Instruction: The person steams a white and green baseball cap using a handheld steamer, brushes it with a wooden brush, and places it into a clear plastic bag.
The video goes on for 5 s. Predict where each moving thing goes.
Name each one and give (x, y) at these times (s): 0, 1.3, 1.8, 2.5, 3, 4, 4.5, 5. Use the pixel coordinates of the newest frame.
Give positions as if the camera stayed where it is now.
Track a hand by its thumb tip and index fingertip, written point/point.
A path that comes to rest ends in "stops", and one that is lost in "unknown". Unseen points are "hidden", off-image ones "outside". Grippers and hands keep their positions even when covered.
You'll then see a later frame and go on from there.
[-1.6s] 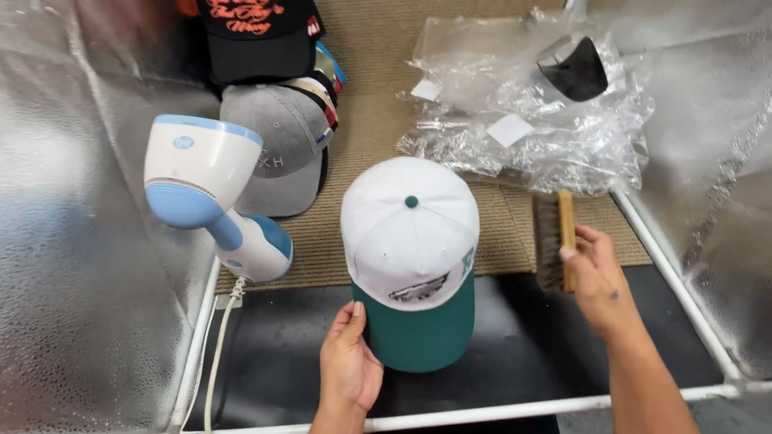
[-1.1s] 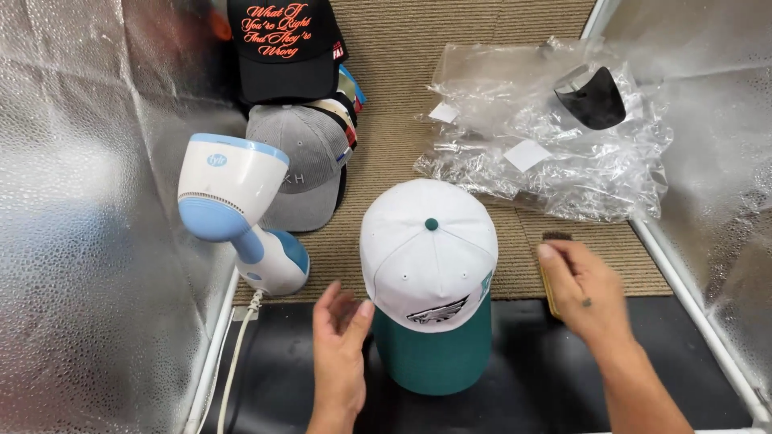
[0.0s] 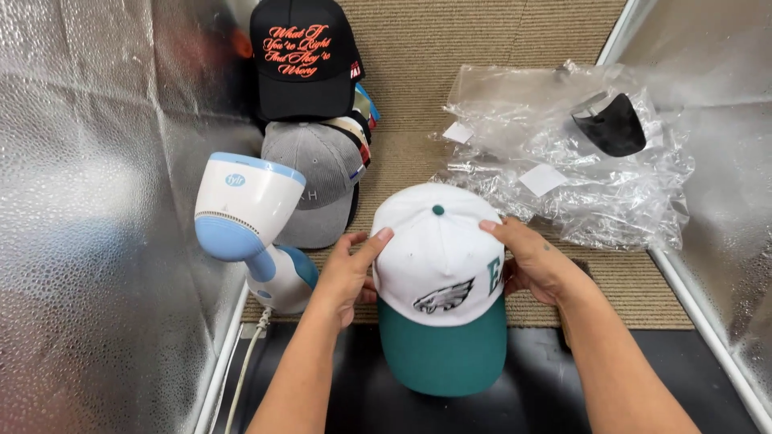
white and green baseball cap: (440, 287) (438, 278) (443, 272) (444, 275) (441, 296) (467, 284) (464, 273) (465, 263)
left hand: (387, 229)/(364, 239) (393, 225)/(358, 216) (432, 232)/(424, 223) (435, 226)/(422, 219) (437, 218)/(429, 209) (401, 156)/(395, 170) (374, 231)/(360, 210) (347, 221)/(356, 215)
right hand: (482, 221)/(483, 236) (473, 215)/(483, 202) (482, 196)/(479, 196) (487, 200)/(480, 200) (480, 211)/(478, 205) (530, 231)/(509, 180) (533, 212)/(505, 196) (519, 231)/(496, 211)

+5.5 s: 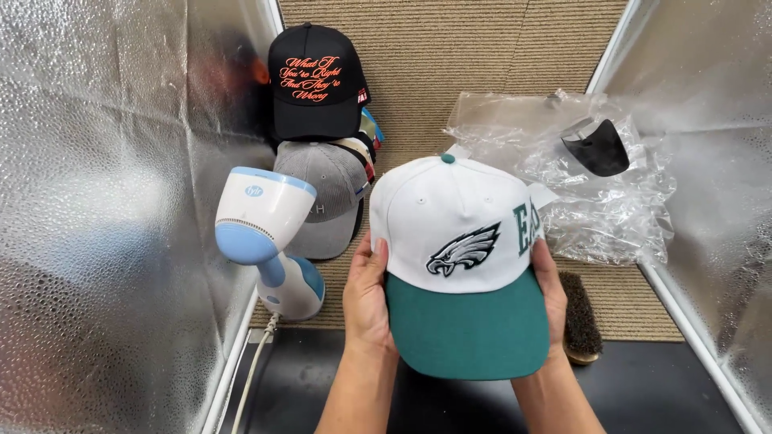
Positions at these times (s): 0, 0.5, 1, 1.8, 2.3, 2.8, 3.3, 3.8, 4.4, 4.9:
white and green baseball cap: (461, 266) (442, 278) (446, 286) (436, 264) (423, 200) (418, 189) (415, 182) (416, 177) stops
black cylindrical hat form: hidden hidden hidden hidden (415, 272) (417, 250) stops
black plastic cap holder: (596, 148) (596, 148) (596, 148) (596, 148) (596, 148) (596, 148) (596, 148) (596, 148) (602, 129) (585, 151)
left hand: (379, 240)/(381, 231) (357, 222)/(361, 222) (378, 204)/(381, 203) (356, 193)/(362, 199) (375, 194)/(349, 185) (371, 188)/(349, 185) (378, 178)/(351, 173) (392, 183)/(360, 180) (494, 152)/(492, 129) (536, 130)/(539, 127)
right hand: (517, 261)/(499, 237) (521, 230)/(515, 210) (475, 199)/(469, 198) (496, 229)/(489, 228) (480, 181)/(475, 187) (472, 177)/(467, 181) (476, 162)/(475, 163) (471, 163)/(475, 170) (591, 140)/(591, 137) (597, 156)/(609, 140)

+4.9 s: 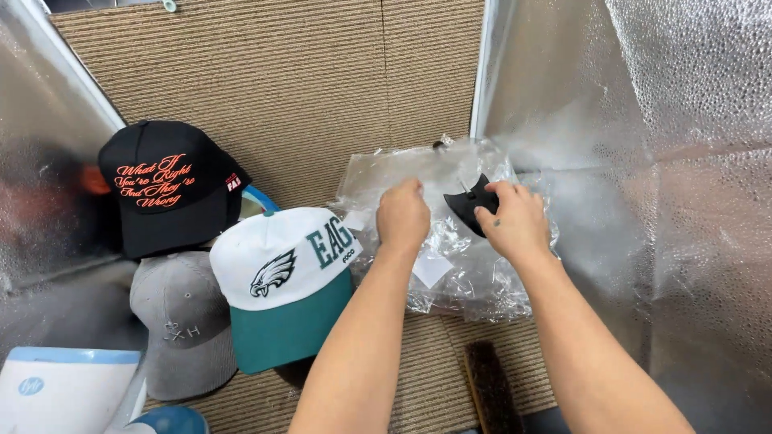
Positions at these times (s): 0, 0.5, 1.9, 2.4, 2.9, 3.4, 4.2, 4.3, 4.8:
clear plastic bag: (440, 241) (475, 319) outside outside outside outside outside outside outside
left hand: (417, 193)/(421, 188) outside/(411, 417) outside outside outside outside outside outside outside
right hand: (482, 209)/(490, 190) (534, 267)/(524, 285) outside outside outside (514, 409)/(524, 403) (265, 411)/(260, 398) (268, 411)/(261, 399) (267, 419)/(266, 392)

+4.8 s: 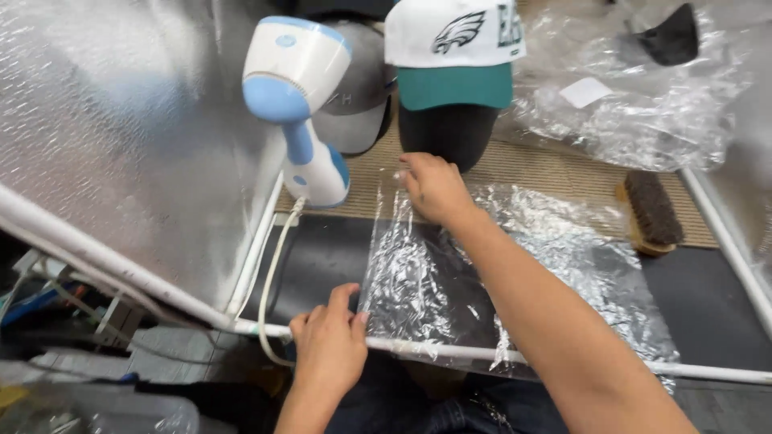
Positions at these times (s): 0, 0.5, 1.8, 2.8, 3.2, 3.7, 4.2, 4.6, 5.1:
white and green baseball cap: (454, 48) (454, 48) (454, 45) (516, 263) (510, 261) (715, 290) (761, 301) outside outside
clear plastic bag: (516, 275) (523, 267) (481, 231) (513, 275) (513, 275) (502, 260) (508, 244) stops
left hand: (362, 314)/(359, 288) (383, 211)/(374, 190) (442, 215)/(445, 168) (464, 206)/(447, 183) (486, 223)/(464, 197) (477, 244)/(492, 221) (589, 247)/(602, 250) (592, 246)/(612, 253) (597, 230)/(605, 239)
right hand: (406, 175)/(404, 160) (432, 221)/(436, 198) (494, 9)/outside (620, 240)/(606, 197) (536, 262)/(528, 230) (742, 290)/(738, 247) outside outside outside

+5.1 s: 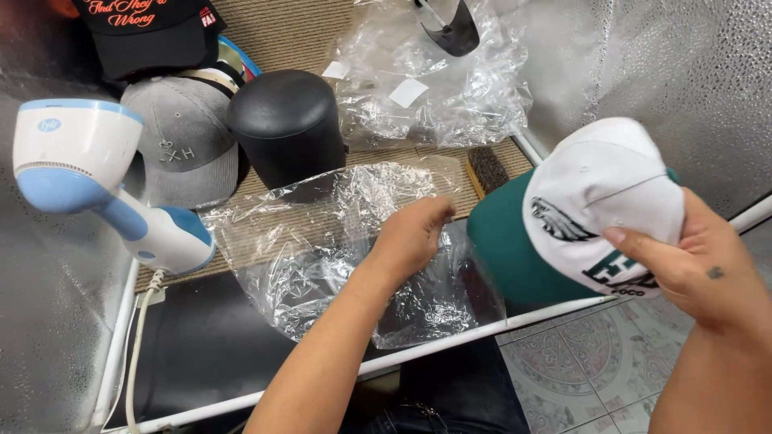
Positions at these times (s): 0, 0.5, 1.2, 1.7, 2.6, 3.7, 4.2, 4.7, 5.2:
white and green baseball cap: (579, 219) (503, 247) (460, 279) (417, 264) (404, 245) (356, 276) (352, 279) (361, 261) (345, 263)
clear plastic bag: (356, 256) (343, 264) (336, 266) (374, 239) (385, 241) (373, 271) (384, 270) (378, 265) (388, 256)
left hand: (442, 217)/(451, 222) (452, 224)/(455, 224) (469, 253)/(472, 245) (513, 256)/(521, 237) (375, 321)/(385, 321) (493, 373)/(469, 319) (530, 322)/(535, 307) (300, 261)/(293, 253) (270, 282)/(260, 275)
right hand: (611, 234)/(617, 195) (521, 245)/(526, 204) (487, 287)/(469, 243) (471, 281)/(448, 262) (430, 253)/(405, 245) (411, 270)/(378, 270) (372, 277)/(347, 270) (395, 227)/(383, 216) (384, 211)/(372, 190)

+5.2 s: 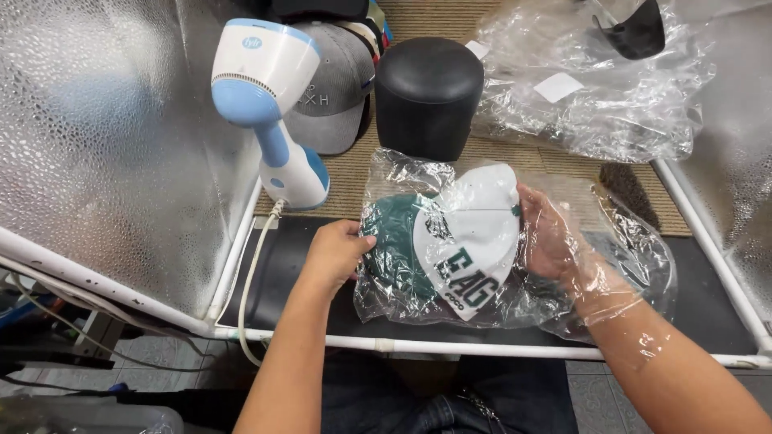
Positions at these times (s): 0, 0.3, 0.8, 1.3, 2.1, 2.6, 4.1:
white and green baseball cap: (449, 242) (449, 244) (447, 249) (452, 242) (500, 252) (555, 246) (555, 246)
clear plastic bag: (513, 247) (515, 249) (510, 252) (508, 248) (500, 273) (522, 258) (533, 262)
left hand: (371, 240)/(359, 231) (379, 247)/(365, 232) (375, 245)/(365, 238) (381, 264)/(367, 230) (491, 171)/(478, 161) (481, 163)/(475, 169) (566, 145)/(569, 128)
right hand: (509, 202)/(496, 178) (496, 223)/(484, 175) (500, 273)/(484, 237) (494, 249)/(489, 245) (650, 375)/(652, 312) (674, 354)/(682, 324) (648, 340)/(685, 325)

